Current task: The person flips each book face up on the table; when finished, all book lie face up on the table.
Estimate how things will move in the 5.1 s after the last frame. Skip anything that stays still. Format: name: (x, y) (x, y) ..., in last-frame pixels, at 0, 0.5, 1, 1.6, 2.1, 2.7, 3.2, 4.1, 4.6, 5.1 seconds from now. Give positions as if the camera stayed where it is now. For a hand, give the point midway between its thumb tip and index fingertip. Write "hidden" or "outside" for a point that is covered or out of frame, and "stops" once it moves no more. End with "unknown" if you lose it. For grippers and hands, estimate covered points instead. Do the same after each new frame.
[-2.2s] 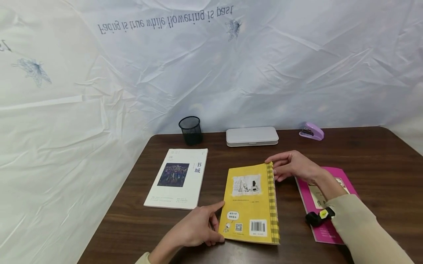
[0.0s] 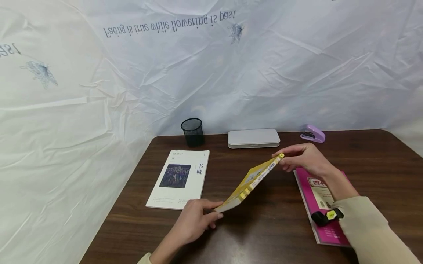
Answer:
yellow paperback book: (251, 182) (250, 178) (246, 176) (245, 177) (245, 179) (237, 179) (235, 181) (235, 187) stops
left hand: (225, 212) (223, 209) (217, 193) (213, 187) (213, 188) (207, 189) (205, 192) (205, 198) stops
right hand: (280, 159) (282, 154) (282, 151) (279, 152) (277, 155) (269, 161) (266, 167) (265, 171) stops

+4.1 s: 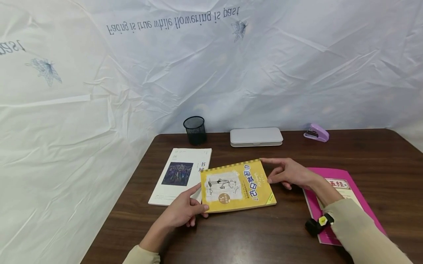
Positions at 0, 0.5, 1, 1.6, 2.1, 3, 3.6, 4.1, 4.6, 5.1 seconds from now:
left hand: (207, 196) (207, 198) (207, 199) (207, 201) (200, 192) (204, 178) stops
right hand: (267, 171) (267, 172) (267, 172) (267, 174) (267, 171) (279, 177) (279, 191) (277, 192) (274, 194) (273, 194)

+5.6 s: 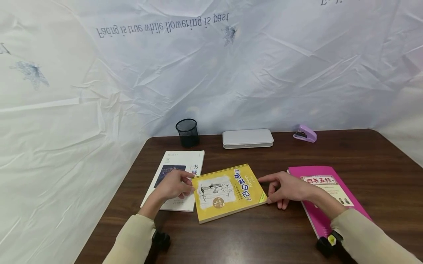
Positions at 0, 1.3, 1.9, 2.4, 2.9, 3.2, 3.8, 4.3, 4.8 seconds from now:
left hand: (195, 185) (191, 192) (190, 195) (190, 199) (191, 201) (192, 202) (196, 202) (201, 202) (204, 203)
right hand: (264, 192) (261, 190) (259, 187) (260, 185) (259, 181) (258, 178) (258, 176) (255, 173) (252, 173)

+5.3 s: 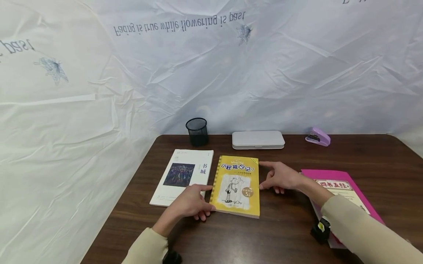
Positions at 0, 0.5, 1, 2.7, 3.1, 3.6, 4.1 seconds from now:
yellow paperback book: (236, 184) (238, 180) (238, 177) (238, 175) stops
left hand: (216, 201) (219, 195) (220, 191) (221, 187) (221, 188) (225, 183) (242, 190)

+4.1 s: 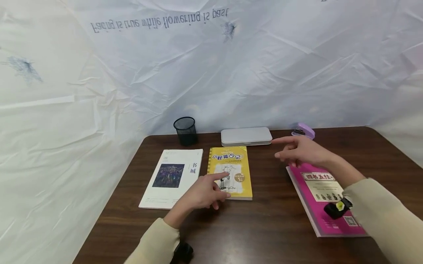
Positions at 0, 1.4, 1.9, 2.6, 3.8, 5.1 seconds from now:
left hand: (232, 187) (299, 207) (309, 207) (311, 209) (297, 209) (296, 210)
right hand: (277, 150) (335, 167) (335, 168) (333, 170) (339, 175) (344, 173)

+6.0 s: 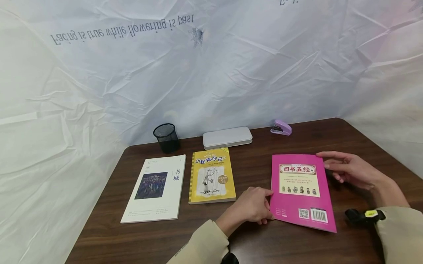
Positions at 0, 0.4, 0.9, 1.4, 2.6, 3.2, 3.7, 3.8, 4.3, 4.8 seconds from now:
pink paperback book: (301, 189) (302, 189) (302, 188) (299, 184) (301, 175) (303, 168) (300, 167) (298, 167) (296, 165) (294, 165)
left hand: (277, 207) (278, 207) (280, 208) (283, 210) (278, 200) (277, 197) (274, 191) (272, 189) (264, 168) (264, 168)
right hand: (326, 161) (327, 161) (326, 161) (326, 160) (329, 151) (333, 148) (336, 145) (336, 144) (335, 142) (331, 144)

